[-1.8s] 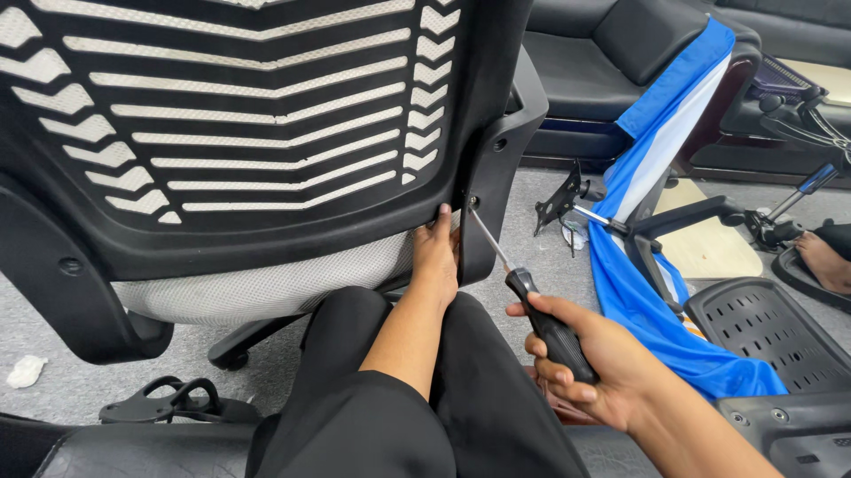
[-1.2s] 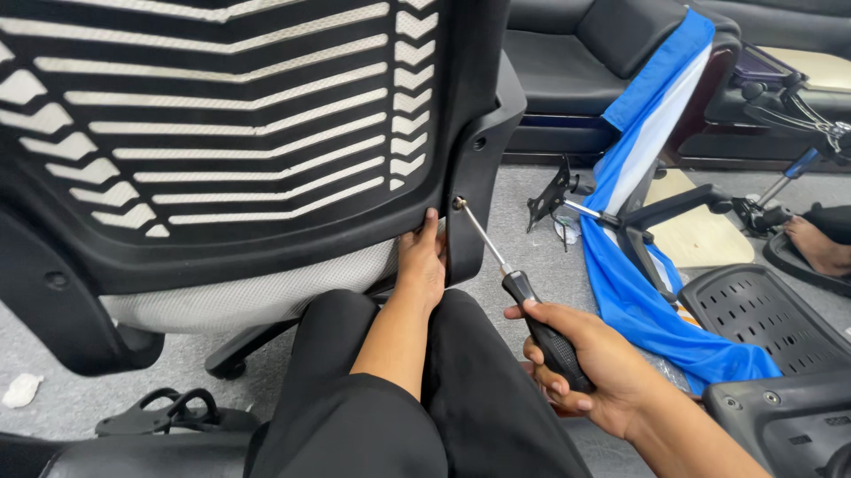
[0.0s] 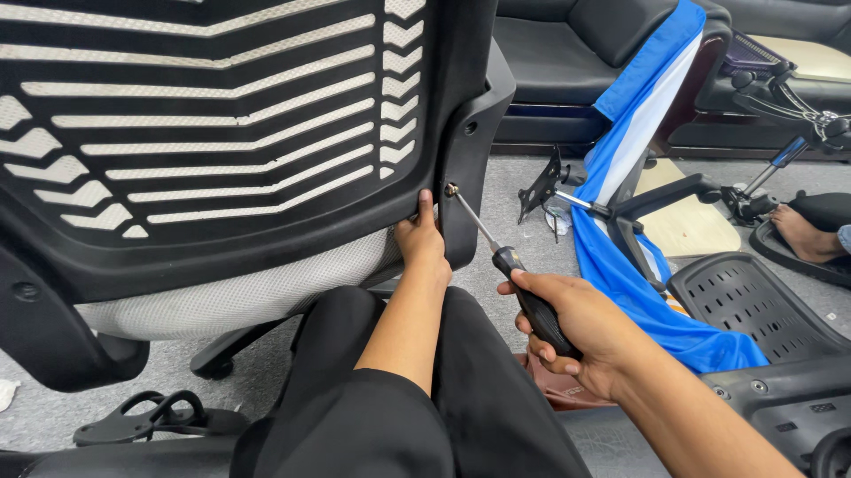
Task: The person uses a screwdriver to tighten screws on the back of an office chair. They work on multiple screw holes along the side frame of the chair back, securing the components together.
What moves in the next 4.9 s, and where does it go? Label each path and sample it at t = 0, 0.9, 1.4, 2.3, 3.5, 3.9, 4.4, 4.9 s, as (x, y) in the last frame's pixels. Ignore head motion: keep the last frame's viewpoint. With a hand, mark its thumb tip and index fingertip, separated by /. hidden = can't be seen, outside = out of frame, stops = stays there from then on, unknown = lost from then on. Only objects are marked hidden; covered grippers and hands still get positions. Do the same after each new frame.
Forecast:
black-handled screwdriver: (515, 275) (445, 287) (278, 358) outside (58, 357) (137, 293) (164, 273) (131, 243)
black and white mesh office chair: (246, 166) (246, 166) (246, 166) (246, 166) (246, 166) (246, 166) (209, 190) (215, 181)
metal screw: hidden hidden hidden hidden (87, 459) (132, 389) (152, 354) (125, 313)
left hand: (425, 190)/(430, 196) (389, 234)/(407, 226) (227, 362)/(254, 337) outside (44, 458)/(70, 429) outside/(39, 280) (27, 260)/(70, 256) (66, 253)/(91, 256)
right hand: (521, 273)/(502, 293) (449, 290)/(433, 308) (278, 360)/(281, 384) outside (49, 451)/(75, 397) (135, 373)/(144, 327) (168, 348)/(174, 308) (135, 324)/(144, 272)

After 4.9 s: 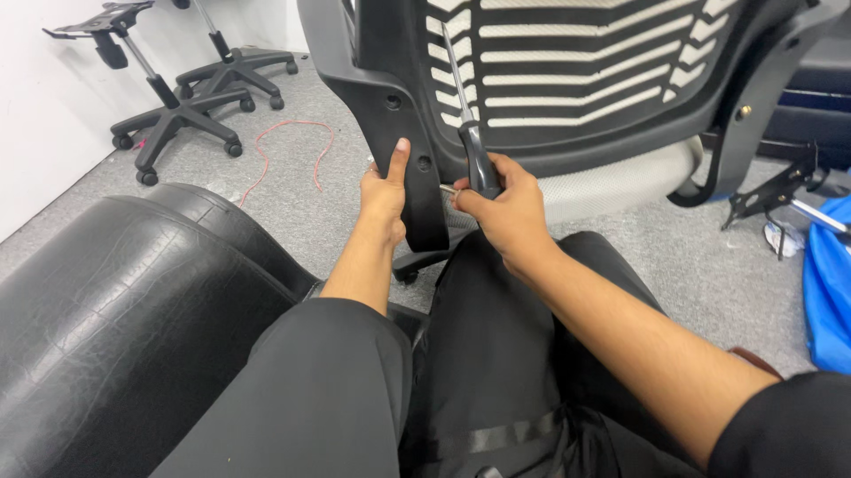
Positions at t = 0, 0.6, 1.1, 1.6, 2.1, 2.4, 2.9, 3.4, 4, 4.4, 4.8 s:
black-handled screwdriver: (471, 135) (477, 139) (479, 141) (475, 135) (486, 132) (491, 133) (484, 127) (485, 126) (474, 124) (458, 110) (458, 107)
black and white mesh office chair: (552, 93) (555, 102) (556, 93) (569, 89) (574, 95) (566, 100) (558, 101) (554, 96) (545, 101) (534, 94) (537, 92)
metal screw: (448, 190) (459, 191) (458, 195) (456, 191) (461, 185) (463, 184) (459, 185) (457, 185) (445, 182) (430, 168) (430, 165)
left hand: (404, 142)/(397, 154) (380, 100)/(323, 79) (401, 27)/(381, 5) (409, 31)/(395, 3) (420, 42)/(396, 21) (409, 30)/(388, 4) (407, 27)/outside (319, 101)/(334, 129) (375, 124)/(409, 147) (386, 127)/(410, 150) (398, 136)/(408, 146)
right hand: (457, 199)/(465, 163) (469, 200)/(478, 164) (468, 203)/(477, 169) (466, 197)/(477, 162) (472, 187)/(487, 156) (475, 188)/(489, 154) (470, 188)/(482, 154) (467, 189)/(479, 156) (456, 187)/(469, 155) (441, 172)/(455, 139) (437, 169)/(456, 138)

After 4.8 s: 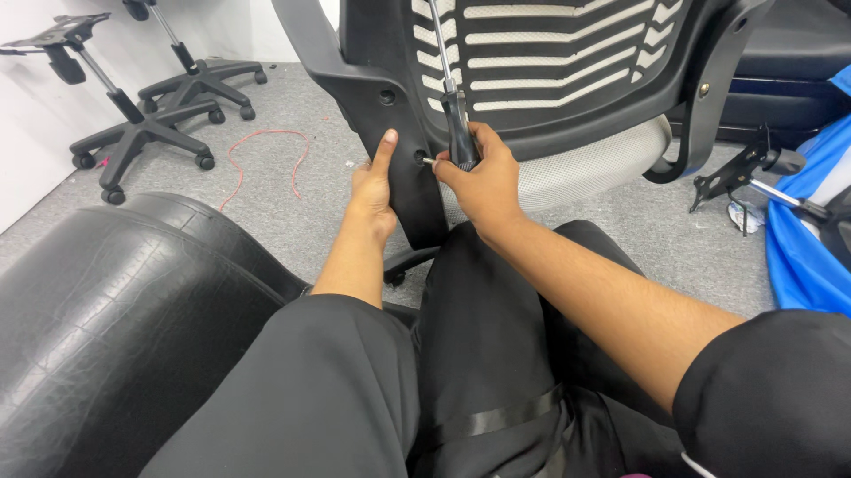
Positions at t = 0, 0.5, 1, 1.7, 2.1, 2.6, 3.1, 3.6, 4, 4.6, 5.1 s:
black-handled screwdriver: (453, 101) (451, 103) (451, 101) (450, 97) (450, 100) (448, 101) (452, 102) (454, 105) (460, 104) (459, 110) (468, 117)
left hand: (393, 133)/(400, 144) (397, 128)/(406, 149) (397, 134)/(405, 143) (402, 134)/(408, 139) (401, 131)/(406, 141) (404, 131)/(409, 143) (405, 131)/(407, 146) (408, 130)/(411, 143) (399, 124)/(413, 140) (355, 121)/(414, 140) (356, 119)/(414, 136)
right hand: (437, 165)/(452, 132) (434, 162)/(451, 134) (434, 160)/(456, 131) (429, 155)/(454, 127) (430, 157)/(452, 130) (423, 155)/(449, 131) (433, 148)/(458, 129) (433, 161)/(454, 136) (441, 160)/(460, 133) (441, 166)/(461, 138) (447, 175)/(466, 146)

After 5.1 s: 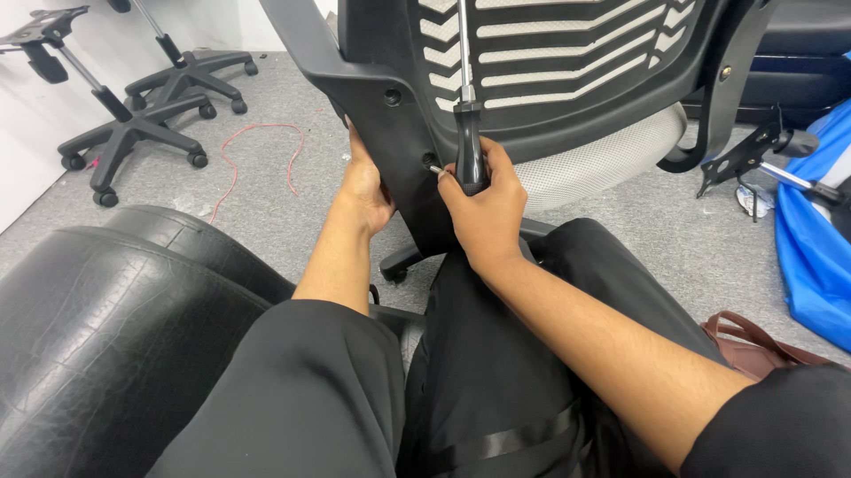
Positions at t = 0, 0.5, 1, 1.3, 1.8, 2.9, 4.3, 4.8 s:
black-handled screwdriver: (467, 112) (475, 110) (477, 102) (478, 102) (472, 100) (457, 103) (458, 95) (461, 97)
black and white mesh office chair: (537, 80) (536, 81) (539, 77) (532, 78) (527, 74) (536, 76) (544, 58) (544, 61)
right hand: (446, 175)/(464, 143) (448, 172)/(471, 141) (449, 164)/(473, 134) (450, 166)/(474, 135) (445, 166)/(468, 134) (433, 158)/(457, 142) (442, 161)/(465, 136) (448, 165)/(469, 135)

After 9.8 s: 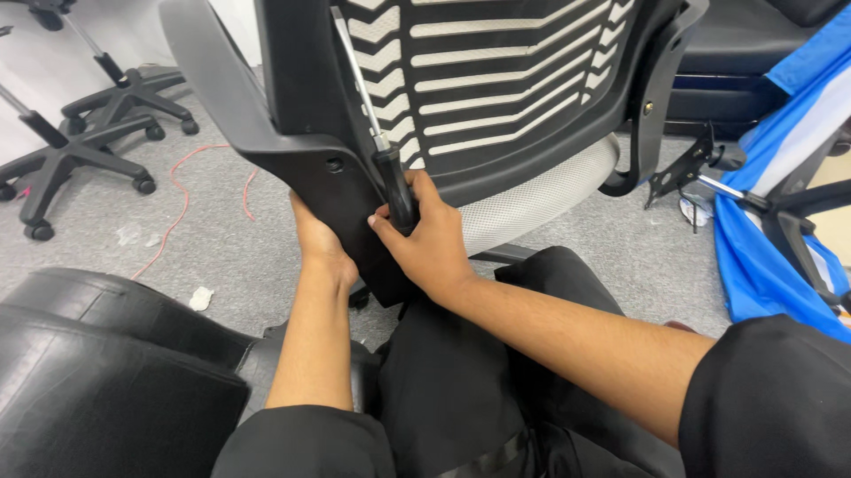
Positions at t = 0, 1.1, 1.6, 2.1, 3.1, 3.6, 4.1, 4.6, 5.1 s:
black-handled screwdriver: (386, 154) (394, 152) (389, 152) (389, 155) (397, 154) (388, 157) (410, 151) (498, 263) (496, 288)
left hand: (291, 179)/(336, 169) (299, 181)/(334, 165) (297, 184)/(331, 167) (300, 186)/(338, 170) (296, 184)/(338, 170) (297, 182)/(335, 169) (296, 180)/(335, 168) (273, 192)/(310, 183) (352, 204)/(350, 191)
right hand: (376, 217)/(395, 188) (388, 213)/(411, 182) (384, 223)/(405, 181) (373, 226)/(400, 185) (376, 225)/(403, 191) (371, 222)/(402, 187) (362, 217)/(406, 195) (517, 311)/(515, 273) (524, 336)/(513, 282)

